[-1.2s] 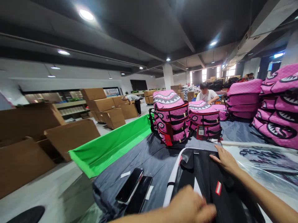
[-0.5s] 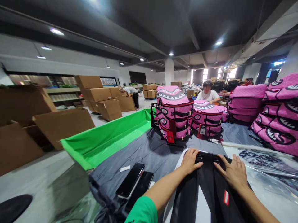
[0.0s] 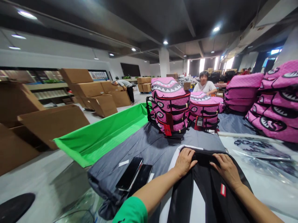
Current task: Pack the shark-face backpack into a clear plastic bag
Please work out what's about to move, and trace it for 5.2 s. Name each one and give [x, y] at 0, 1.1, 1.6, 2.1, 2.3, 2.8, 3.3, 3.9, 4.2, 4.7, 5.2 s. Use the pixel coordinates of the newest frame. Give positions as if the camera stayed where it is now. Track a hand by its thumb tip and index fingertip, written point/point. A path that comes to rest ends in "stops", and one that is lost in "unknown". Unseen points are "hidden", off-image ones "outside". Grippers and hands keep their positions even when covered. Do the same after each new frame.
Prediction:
black and white backpack: [210, 189] [195, 159] [198, 165] [202, 171] [209, 180] [206, 185] [207, 182] [206, 193] [208, 197] [207, 180] [208, 181]
clear plastic bag: [265, 158] [265, 158] [265, 158] [265, 158] [265, 158] [265, 158] [265, 158] [265, 158] [265, 158] [265, 158] [276, 170]
left hand: [196, 162]/[195, 154] [214, 168]/[207, 152] unknown

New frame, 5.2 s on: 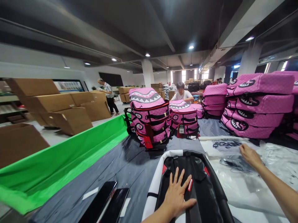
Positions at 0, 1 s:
black and white backpack: [190, 192] outside
clear plastic bag: [242, 166] [218, 176]
left hand: [195, 203]/[191, 176] [170, 192]/[180, 193]
right hand: [238, 146]/[240, 151] [177, 205]/[186, 205]

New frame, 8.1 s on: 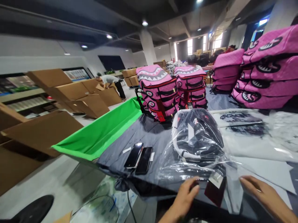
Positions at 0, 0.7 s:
left hand: [195, 183]/[198, 179] [225, 183]/[218, 179]

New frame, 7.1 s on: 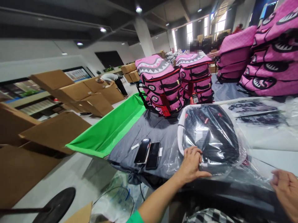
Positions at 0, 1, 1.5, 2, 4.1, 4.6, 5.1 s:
left hand: [213, 180]/[202, 163] [205, 158]/[201, 166] [207, 159]/[199, 165] [205, 158]/[199, 164] [188, 155]/[186, 158] stops

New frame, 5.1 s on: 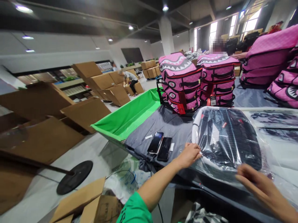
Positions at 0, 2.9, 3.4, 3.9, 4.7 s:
clear plastic bag: [228, 149] [230, 158] stops
right hand: [235, 174]/[238, 182] outside unknown

